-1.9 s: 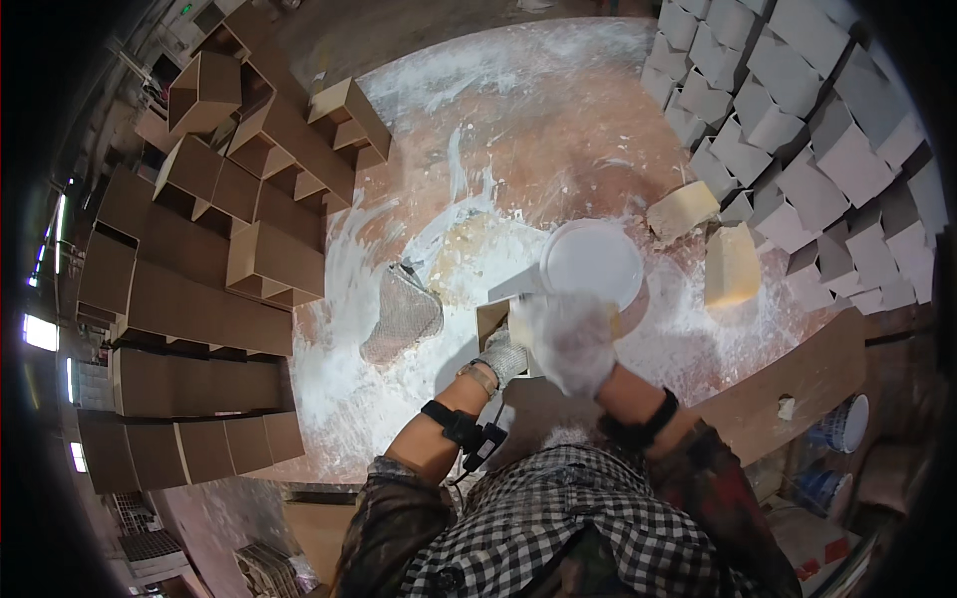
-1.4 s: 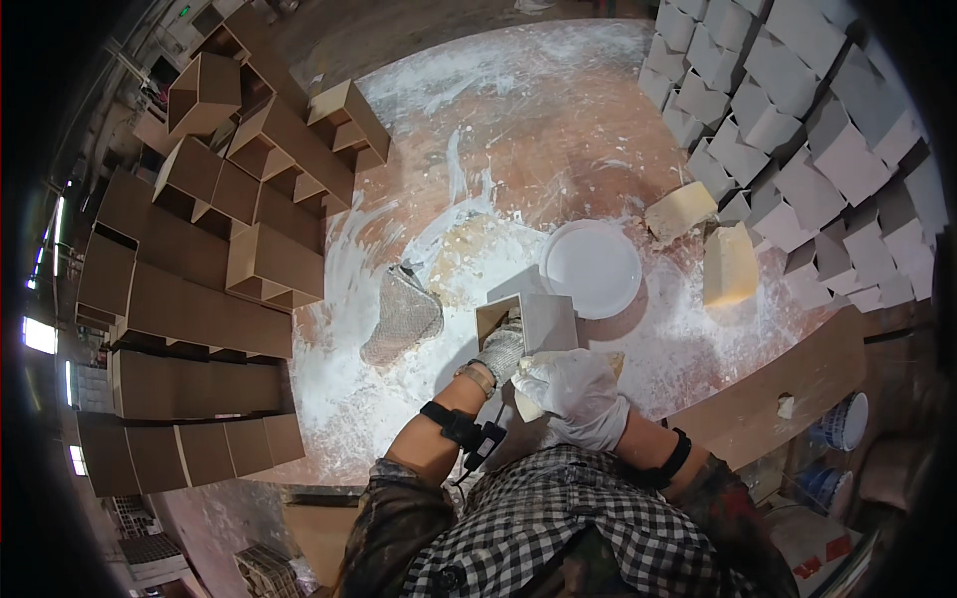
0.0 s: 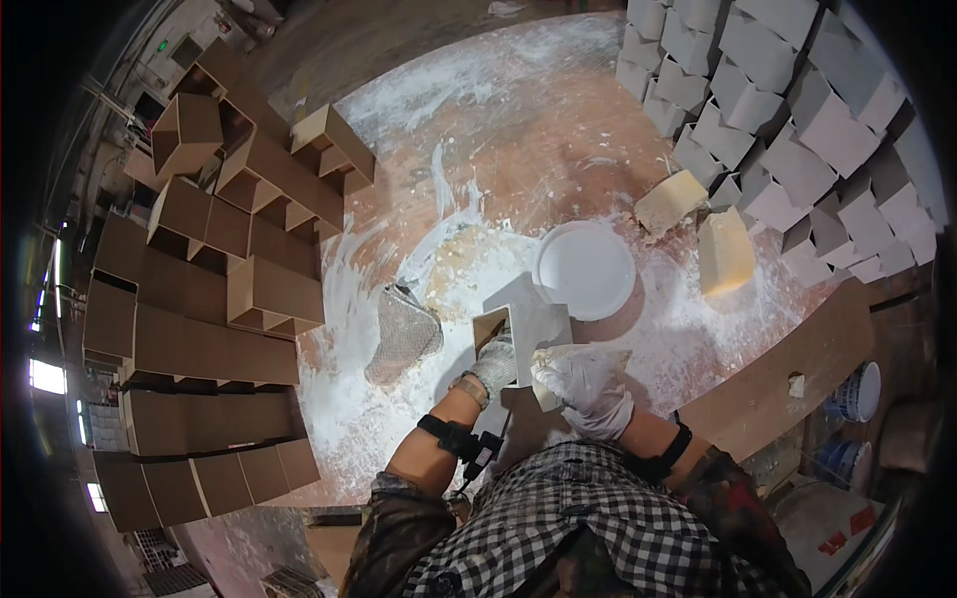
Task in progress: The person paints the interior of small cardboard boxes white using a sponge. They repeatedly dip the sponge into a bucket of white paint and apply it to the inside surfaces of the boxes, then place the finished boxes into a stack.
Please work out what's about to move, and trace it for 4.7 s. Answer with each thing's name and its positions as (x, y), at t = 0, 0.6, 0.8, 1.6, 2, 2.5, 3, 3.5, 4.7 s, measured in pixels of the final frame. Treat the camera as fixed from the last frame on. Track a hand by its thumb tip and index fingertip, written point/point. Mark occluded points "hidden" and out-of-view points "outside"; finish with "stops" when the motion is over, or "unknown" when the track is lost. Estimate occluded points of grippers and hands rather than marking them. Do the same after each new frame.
small white-painted box: (526, 338) (525, 341) (522, 349) (522, 342) (530, 337) (543, 338) (546, 322) (520, 338) (516, 340)
paint-soaked sponge: (550, 383) (535, 270) (513, 294) (544, 307) (564, 392) (519, 281) (533, 399) (576, 362) (601, 407)
left hand: (537, 356)/(533, 334) (531, 354)/(531, 333) (542, 356)/(535, 340) (531, 355)/(528, 340) (534, 356)/(533, 337) (528, 344)/(533, 327) (536, 336)/(538, 321) (510, 367)/(512, 355) (517, 366)/(517, 350)
right hand: (551, 370)/(541, 366) (539, 276)/(535, 261) (514, 309)/(509, 291) (550, 323)/(539, 306) (572, 406)/(556, 391) (525, 293)/(520, 283) (546, 409)/(535, 399) (590, 376)/(569, 347) (612, 413)/(595, 401)

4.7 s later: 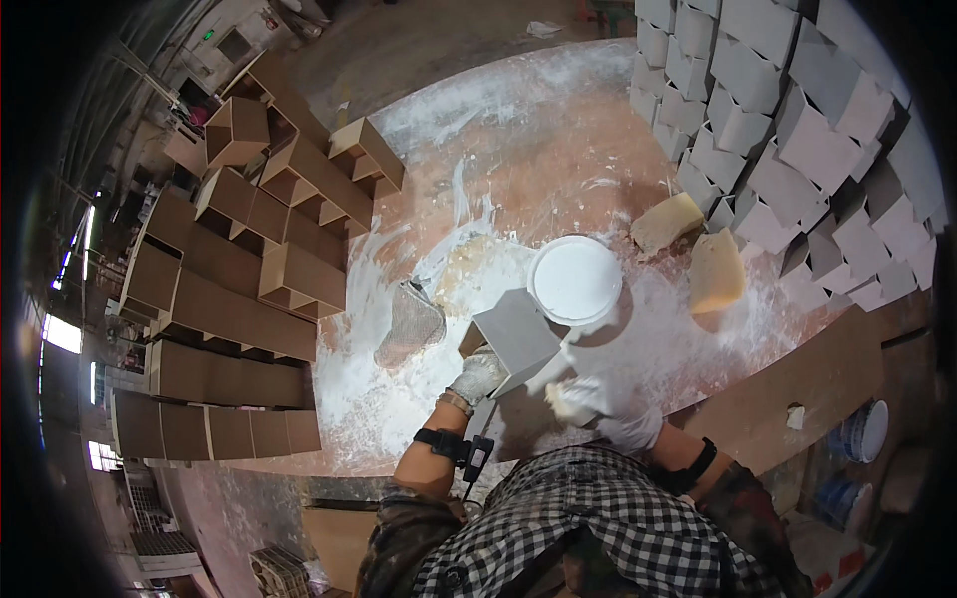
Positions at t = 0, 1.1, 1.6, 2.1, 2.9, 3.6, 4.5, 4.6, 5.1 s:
small white-painted box: (511, 341) (495, 322) (478, 316) (488, 320) (459, 318) outside hidden hidden hidden
paint-soaked sponge: (570, 401) (608, 351) (456, 355) (613, 375) (626, 396) (707, 372) (722, 330) (720, 327) (713, 319)
left hand: (510, 364)/(512, 351) (466, 318)/(485, 303) (454, 323)/(474, 322) (451, 325)/(463, 313) (464, 344)/(438, 311) unknown
right hand: (580, 408)/(564, 394) (605, 352)/(602, 328) (472, 379)/(445, 346) (608, 383)/(603, 366) (622, 396)/(631, 372) (703, 369)/(699, 342) (740, 334)/(724, 340) (738, 333)/(723, 340) (729, 333)/(718, 341)

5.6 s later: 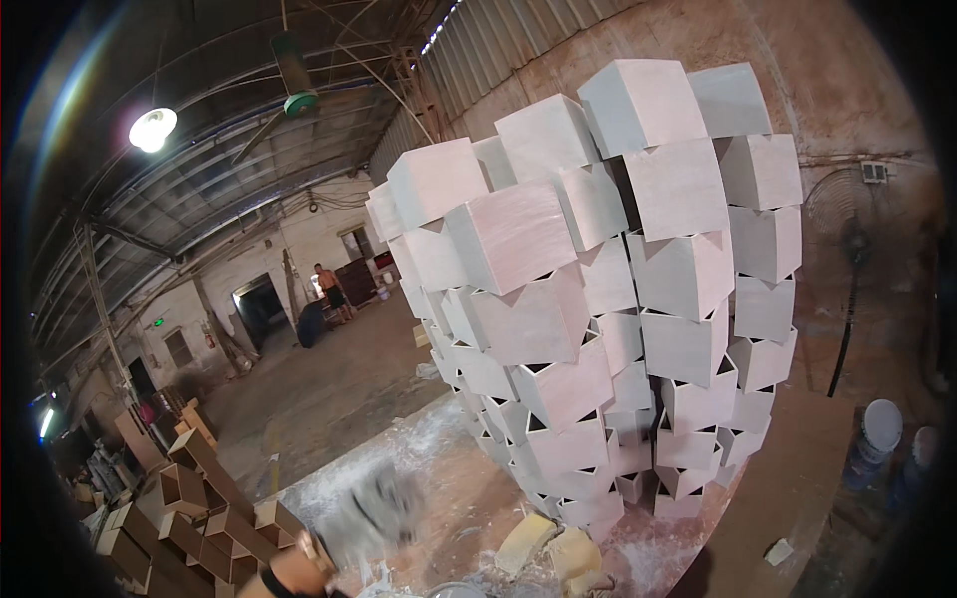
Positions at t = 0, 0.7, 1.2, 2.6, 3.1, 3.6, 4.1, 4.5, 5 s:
paint-soaked sponge: (591, 585) outside outside outside outside outside outside outside outside
left hand: (418, 531)/(408, 511) outside outside outside outside outside outside outside outside

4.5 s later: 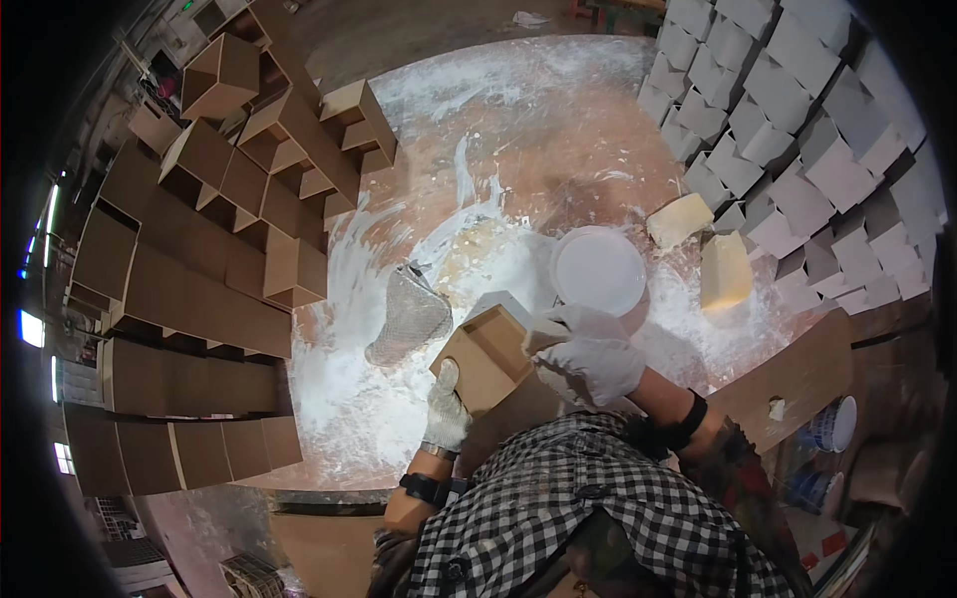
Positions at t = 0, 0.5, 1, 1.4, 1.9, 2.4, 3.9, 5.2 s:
paint-soaked sponge: (549, 345) (522, 330) (500, 339) (500, 380) (525, 355) (599, 290) (617, 308) (558, 354)
small brown cardboard box: (486, 359) (479, 337) (465, 337) (464, 336) (471, 344) (484, 342) (486, 332) (478, 353)
right hand: (553, 377)/(541, 354) (535, 318)/(533, 313) (501, 329)/(495, 321) (516, 379)/(497, 378) (536, 367)/(529, 358) (600, 299)/(596, 291) (615, 294)/(610, 271) (549, 341)/(534, 323)

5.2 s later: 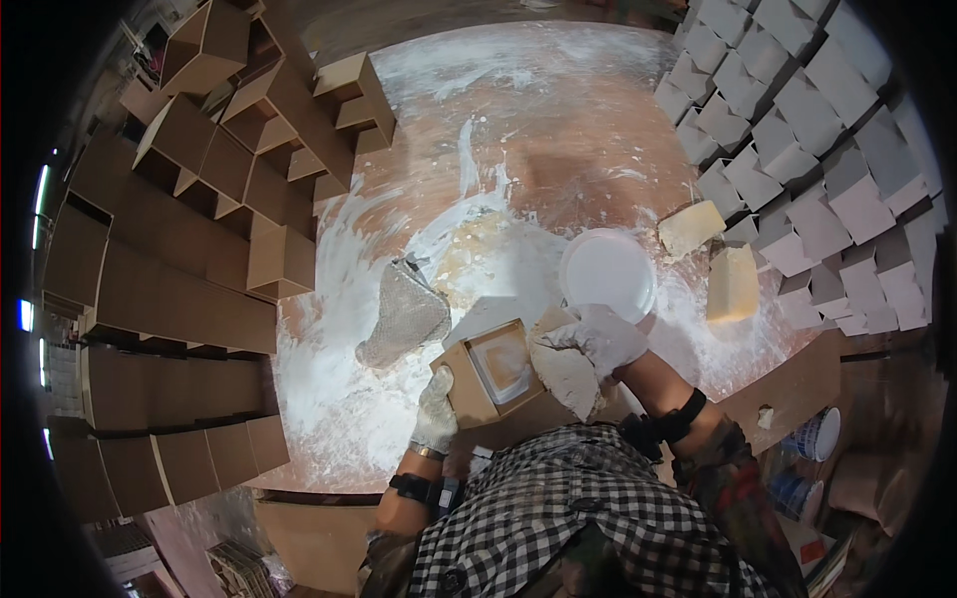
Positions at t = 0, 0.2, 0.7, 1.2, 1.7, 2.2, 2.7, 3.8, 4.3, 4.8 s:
paint-soaked sponge: (565, 366) (543, 360) (517, 361) (503, 404) (542, 386) (519, 351) (498, 357) (556, 353) (504, 367) (532, 382)
right hand: (557, 352)/(541, 332) (543, 342)/(530, 328) (521, 345)/(507, 338) (514, 406)/(498, 389) (553, 400)/(543, 387) (521, 355)/(507, 337) (515, 358)/(516, 342) (543, 336)/(541, 340) (524, 384)/(510, 379) (547, 383)/(546, 376)

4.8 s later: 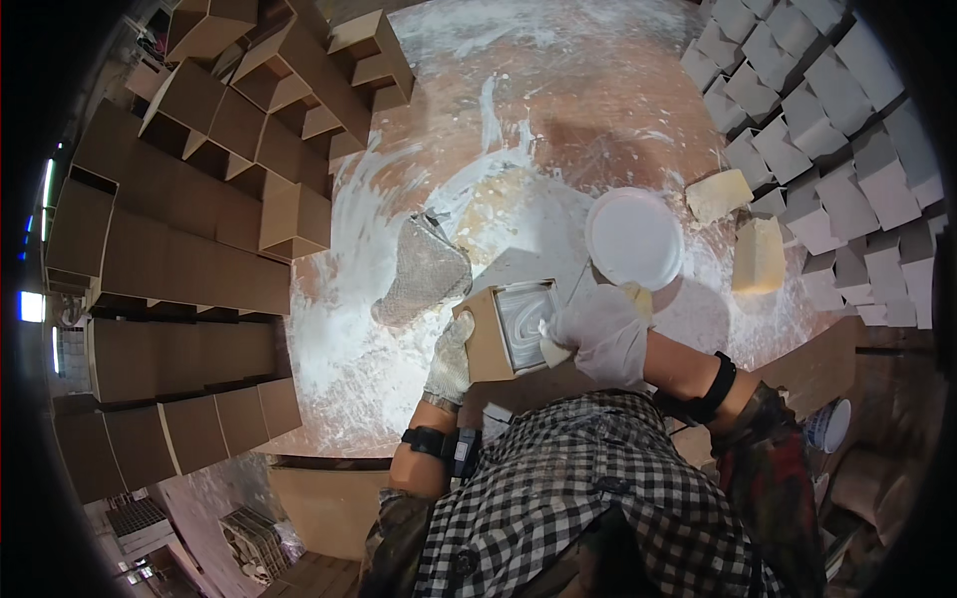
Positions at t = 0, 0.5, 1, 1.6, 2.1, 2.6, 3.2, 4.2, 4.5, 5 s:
paint-soaked sponge: (555, 342) (530, 362) (564, 316) (561, 322) (529, 320) (552, 349) (527, 299) (582, 328) (584, 345) (574, 295)
right hand: (570, 343)/(569, 336) (548, 357)/(546, 353) (565, 318)/(565, 309) (569, 329)/(572, 322) (543, 325)/(541, 311) (577, 349)/(569, 343) (532, 305)/(537, 288) (585, 337)/(578, 318) (585, 352)/(577, 330) (580, 298)/(578, 282)

